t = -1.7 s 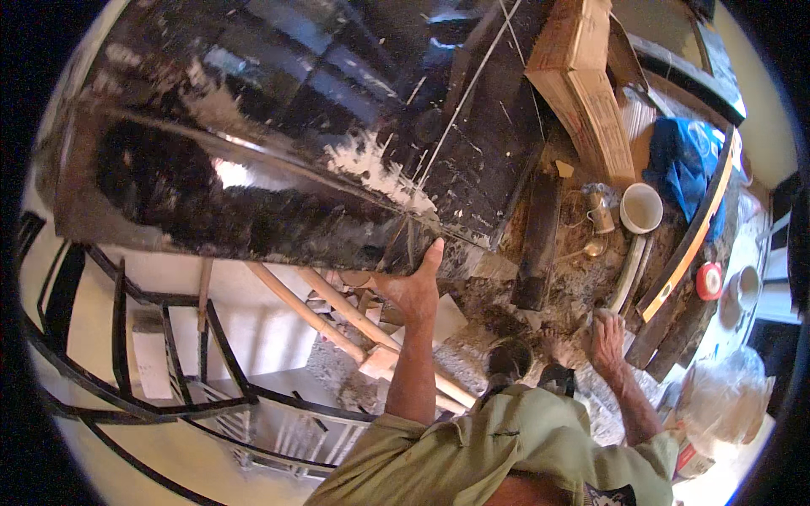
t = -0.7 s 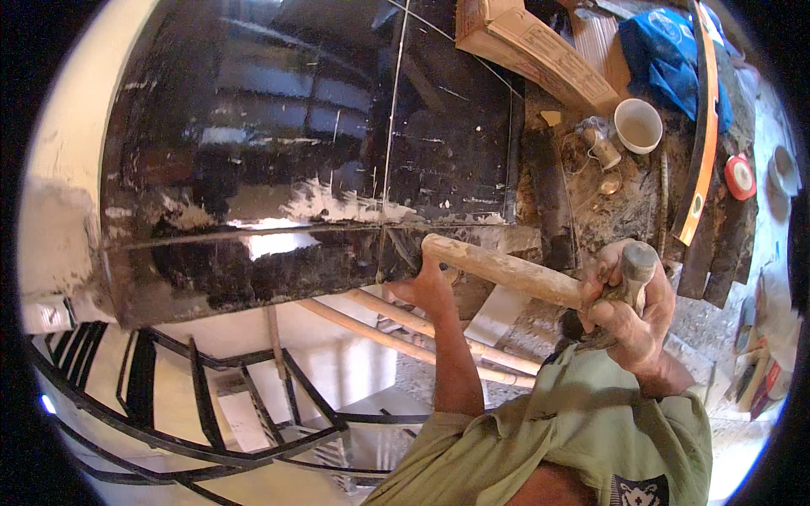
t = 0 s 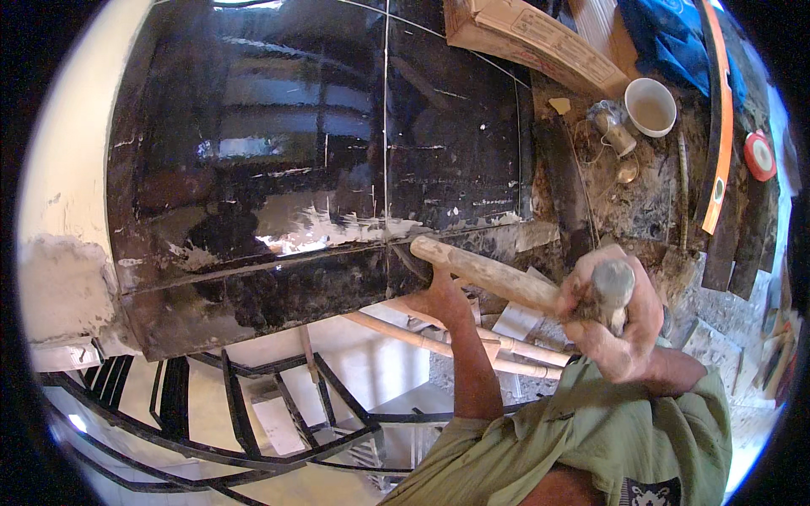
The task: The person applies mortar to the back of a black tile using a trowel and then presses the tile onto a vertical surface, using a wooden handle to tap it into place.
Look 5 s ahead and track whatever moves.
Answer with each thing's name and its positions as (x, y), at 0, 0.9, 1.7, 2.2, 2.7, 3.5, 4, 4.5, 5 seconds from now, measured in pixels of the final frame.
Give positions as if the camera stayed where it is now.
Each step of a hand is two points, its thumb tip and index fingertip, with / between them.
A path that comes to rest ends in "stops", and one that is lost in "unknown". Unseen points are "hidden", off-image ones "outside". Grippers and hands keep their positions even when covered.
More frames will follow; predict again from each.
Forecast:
claw hammer with wooden handle: (532, 292) (522, 293) (517, 274) (527, 272) (598, 274) (578, 265) (591, 269) (583, 264) (581, 268)
left hand: (437, 247)/(392, 255) (441, 247)/(395, 257) (441, 249)/(391, 259) (441, 246)/(391, 257) (434, 249)/(395, 261) (431, 250)/(398, 259) (423, 246)/(402, 251) stops
right hand: (573, 321)/(582, 279) (567, 328)/(579, 278) (572, 317)/(588, 261) (580, 309)/(596, 251) (629, 287)/(637, 265) (610, 275)/(617, 255) (617, 273)/(622, 260) (607, 270)/(612, 255) (608, 274)/(613, 259)

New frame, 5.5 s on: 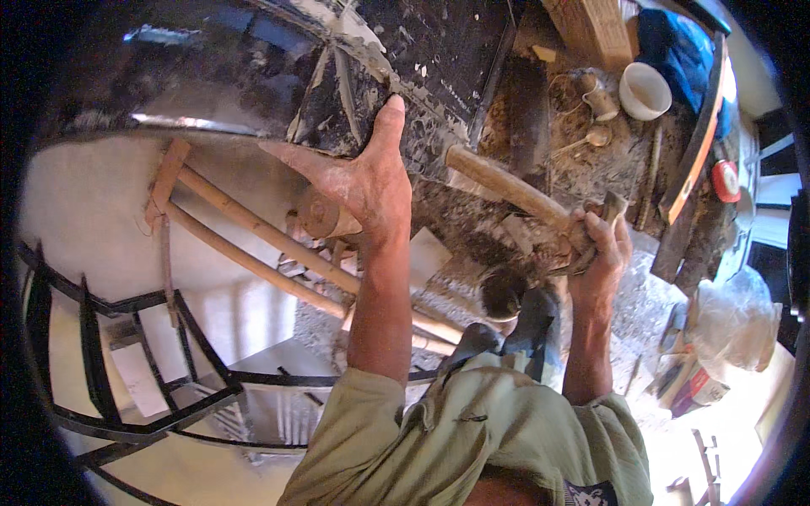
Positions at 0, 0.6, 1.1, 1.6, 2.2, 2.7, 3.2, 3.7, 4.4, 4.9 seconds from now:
claw hammer with wooden handle: (538, 205) (548, 205) (558, 199) (593, 183) (579, 150) (579, 144) (608, 145) (601, 238) (572, 184) (551, 162)
left hand: (385, 108)/(275, 132) (400, 100)/(284, 120) (412, 100)/(280, 126) (409, 106)/(281, 122) (390, 93)/(257, 131) (392, 90)/(260, 129) (386, 91)/(262, 132) (421, 149)/(309, 145) (396, 108)/(275, 131) (388, 109)/(265, 134)
right hand: (597, 214)/(595, 207) (599, 213)/(596, 208) (624, 219)/(622, 207) (694, 233)/(684, 196) (696, 208)/(689, 162) (697, 211)/(690, 165) (709, 222)/(705, 183) (669, 273)/(671, 248) (648, 208)/(646, 185) (633, 183)/(629, 164)

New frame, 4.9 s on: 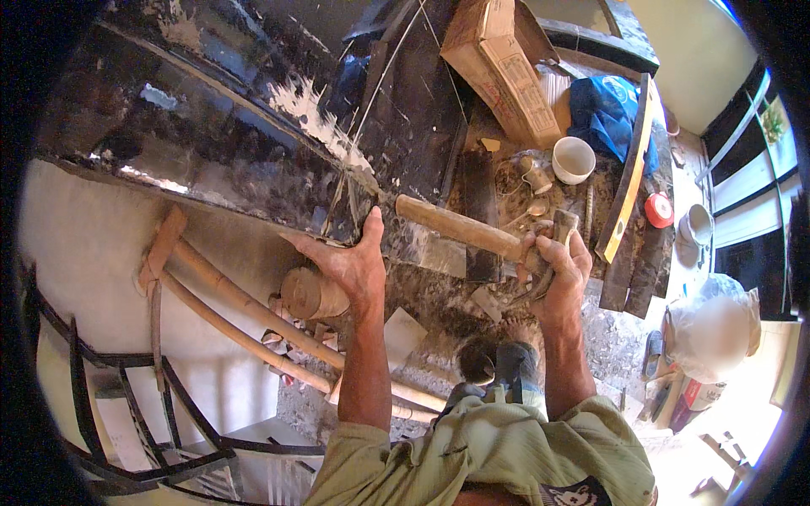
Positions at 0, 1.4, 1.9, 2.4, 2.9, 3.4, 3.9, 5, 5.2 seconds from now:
claw hammer with wooden handle: (486, 237) (561, 249) (549, 252) (673, 232) (661, 271) (603, 258) (567, 239) (567, 213) (570, 214)
left hand: (374, 209)/(284, 222) (375, 264)/(323, 258) (365, 255)/(322, 256) (371, 239)/(323, 246) (378, 229)/(366, 243) (379, 223)/(383, 246) (380, 239)/(328, 253) (387, 231)/(373, 242) (385, 231)/(379, 254)
right hand: (545, 239)/(543, 227) (587, 259)/(591, 248) (557, 292)/(564, 274) (654, 267)/(667, 255) (629, 288)/(635, 280) (582, 299)/(585, 291) (541, 286)/(540, 275) (550, 244)/(554, 231) (580, 218)/(591, 202)

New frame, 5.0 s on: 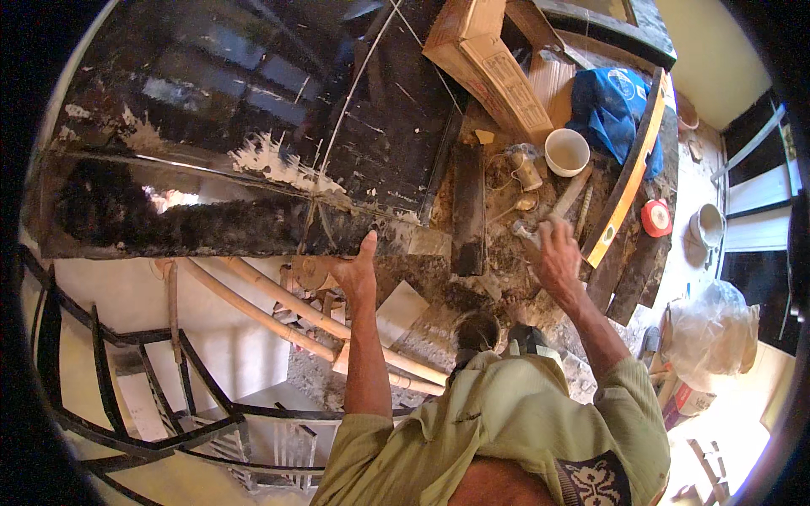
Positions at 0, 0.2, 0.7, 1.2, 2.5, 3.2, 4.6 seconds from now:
left hand: (372, 228)/(362, 235) (369, 230)/(366, 248) (365, 238)/(328, 232) (337, 252)/(294, 225) (323, 240)/(307, 221) (344, 243)/(284, 223) (333, 237)/(282, 223)
right hand: (537, 242)/(543, 229) (565, 224)/(579, 208) (417, 251)/(433, 212) (345, 251)/(370, 214) (322, 263)/(339, 199) (345, 260)/(353, 202) (329, 284)/(326, 229)

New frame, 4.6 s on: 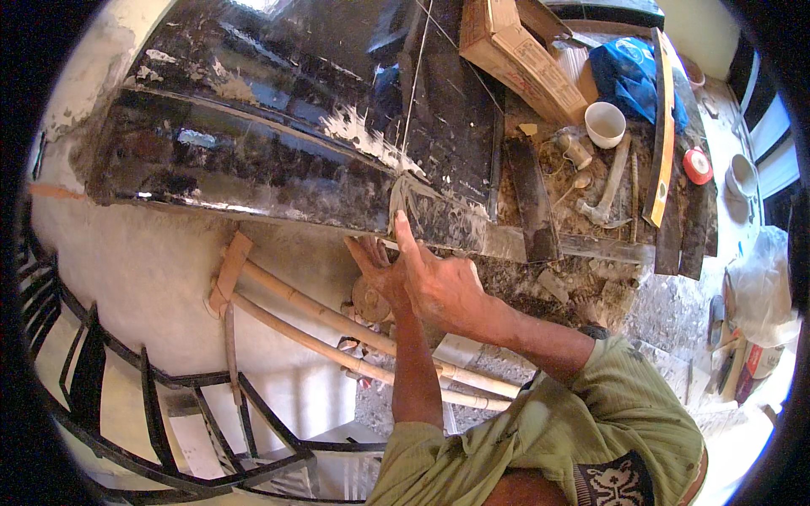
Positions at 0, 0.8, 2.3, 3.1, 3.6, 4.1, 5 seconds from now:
left hand: (407, 240)/(351, 236) (407, 246)/(351, 228) (404, 247)/(360, 242) (421, 254)/(356, 243) (416, 260)/(367, 255) (424, 256)/(367, 249) (428, 262)/(362, 255)
right hand: (414, 280)/(408, 217) (432, 245)/(446, 188) (434, 237)/(425, 192) (476, 256)/(484, 233) (475, 254)/(481, 233) (473, 247)/(476, 224) (497, 230)/(491, 213)

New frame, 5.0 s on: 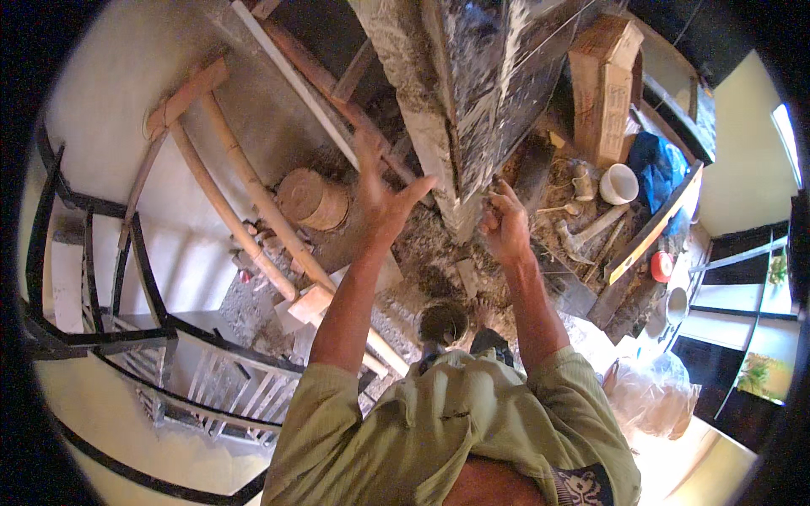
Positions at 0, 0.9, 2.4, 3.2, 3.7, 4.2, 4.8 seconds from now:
left hand: (432, 182)/(364, 136) (361, 305)/(327, 290) (352, 298)/(317, 277) (396, 289)/(366, 262) (418, 157)/(379, 134) (426, 136)/(391, 129) (413, 150)/(379, 131)
right hand: (494, 197)/(494, 179) (542, 148)/(537, 122) (528, 246)/(535, 222) (627, 247)/(654, 241) (519, 212)/(547, 192) (484, 191)/(516, 170) (448, 140)/(513, 98)

